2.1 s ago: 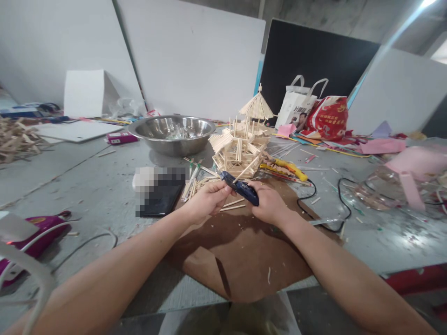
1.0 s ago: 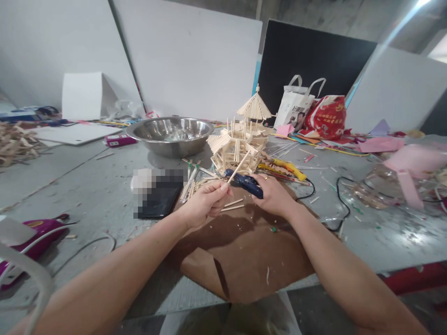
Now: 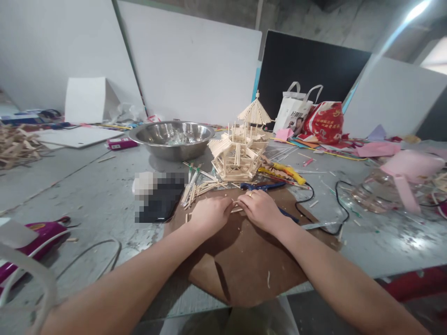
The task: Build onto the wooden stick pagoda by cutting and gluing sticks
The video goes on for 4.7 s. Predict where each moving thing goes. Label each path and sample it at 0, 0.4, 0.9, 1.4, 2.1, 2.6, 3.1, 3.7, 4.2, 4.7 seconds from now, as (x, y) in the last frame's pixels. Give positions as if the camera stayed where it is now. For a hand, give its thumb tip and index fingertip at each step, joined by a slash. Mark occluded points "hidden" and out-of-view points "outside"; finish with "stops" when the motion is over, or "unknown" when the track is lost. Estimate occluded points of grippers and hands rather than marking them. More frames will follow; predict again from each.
blue cutter: (258, 187) (258, 187) (258, 187) (258, 187) (258, 187) (259, 193) (261, 192) (260, 177) (266, 173) (272, 169)
thin wooden stick: (235, 201) (235, 203) (234, 201) (233, 199) (237, 191) (231, 181) (228, 176) (227, 175) (234, 195) (235, 204)
left hand: (233, 204)/(227, 211) (230, 207)/(226, 212) (226, 195)/(221, 201) (227, 196)/(225, 197) (229, 198)/(228, 200) (224, 191)/(221, 198) (222, 187)/(223, 194) (223, 185)/(226, 193) (225, 204)/(222, 206) (225, 208)/(220, 211)
right hand: (239, 202)/(240, 204) (240, 205)/(242, 209) (245, 198)/(243, 197) (233, 207)/(230, 207) (249, 190)/(246, 192) (264, 209)/(267, 184) (266, 203)/(271, 196) (262, 190)/(263, 175) (269, 186)/(268, 170) (271, 183)/(269, 173)

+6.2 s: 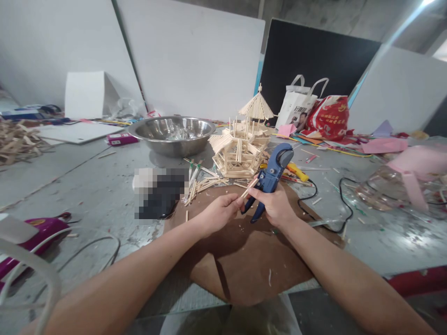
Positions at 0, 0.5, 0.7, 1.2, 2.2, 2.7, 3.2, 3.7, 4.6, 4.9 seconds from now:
blue cutter: (272, 175) (277, 175) (276, 175) (275, 175) (245, 189) (243, 191) stops
thin wooden stick: (248, 188) (251, 188) (250, 188) (249, 188) (225, 167) (242, 178) stops
left hand: (245, 199)/(242, 212) (241, 201)/(240, 210) (240, 201)/(237, 211) (240, 202)/(234, 213) (220, 180)/(223, 188) (230, 193)/(227, 205) (234, 192)/(226, 204) (233, 194)/(227, 204) (230, 196)/(228, 208) (232, 195)/(229, 209)
right hand: (250, 189)/(254, 182) (257, 182)/(262, 178) (256, 183)/(262, 178) (256, 183)/(261, 179) (257, 201)/(250, 184) (253, 204)/(246, 185) (253, 205)/(247, 188) (249, 204)/(247, 194) (249, 203)/(246, 191) (249, 204)/(245, 189)

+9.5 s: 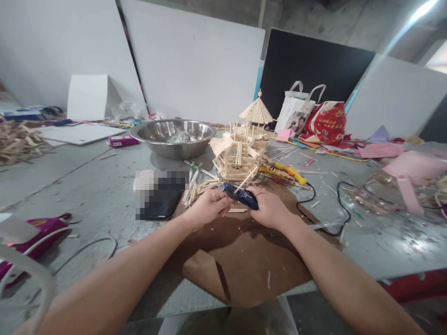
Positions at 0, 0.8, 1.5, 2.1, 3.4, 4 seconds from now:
blue cutter: (242, 196) (259, 186) (268, 191) stops
thin wooden stick: (244, 181) (240, 181) (239, 198) (236, 203) hidden hidden
left hand: (236, 199)/(231, 212) (234, 195)/(236, 203) (233, 202)/(229, 210) (232, 206)/(228, 212) (222, 192)/(219, 199) (219, 197)/(221, 193)
right hand: (252, 208)/(244, 195) (257, 196)/(263, 181) (243, 198)/(241, 193) (240, 204)/(243, 208) (242, 202)/(237, 202) (234, 213)/(236, 212)

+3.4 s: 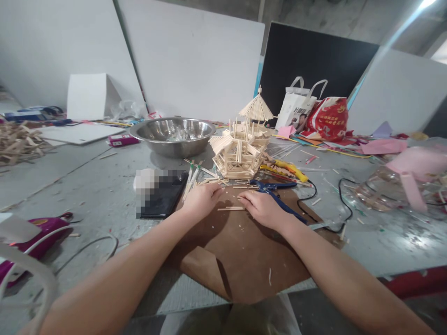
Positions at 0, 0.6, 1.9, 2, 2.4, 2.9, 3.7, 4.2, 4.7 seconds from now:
clear and green chopstick wrapper: (190, 181) (190, 181) (192, 175) (192, 175) (197, 171) (197, 157) (206, 135) (253, 188) (257, 193)
long wooden chopsticks: (190, 181) (190, 181) (192, 175) (192, 175) (197, 171) (197, 157) (208, 131) (259, 186) (264, 190)
left hand: (222, 191)/(219, 197) (218, 195)/(220, 192) (200, 186)/(189, 189) (203, 186)/(189, 190) (198, 182)/(190, 187) (188, 168)/(183, 170) (191, 164)/(189, 170) (230, 198)/(221, 206) (234, 203)/(228, 208)
right hand: (242, 200)/(237, 200) (233, 211)/(236, 210) (241, 206)/(240, 204) (241, 206)/(241, 204) (241, 206)/(241, 204) (241, 206)/(240, 204) (241, 201)/(238, 195) (269, 178)/(251, 182) (248, 192)/(232, 197)

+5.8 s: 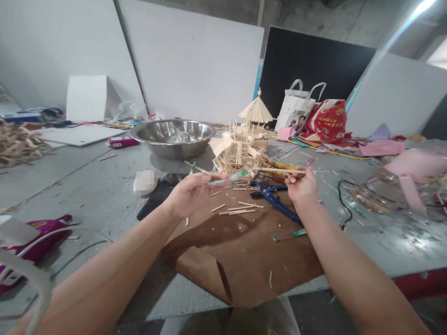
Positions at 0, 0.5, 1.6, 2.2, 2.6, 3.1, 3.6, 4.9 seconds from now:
long wooden chopsticks: (279, 170) hidden (240, 196) (234, 201) (240, 197) (234, 190) (235, 190) (242, 195)
left hand: (211, 178)/(216, 189) (242, 235)/(244, 280) (211, 186)/(210, 192) (212, 189)/(210, 192) (232, 203)/(233, 209) (225, 197)/(224, 203) (225, 197)/(225, 202) (236, 203)/(235, 211)

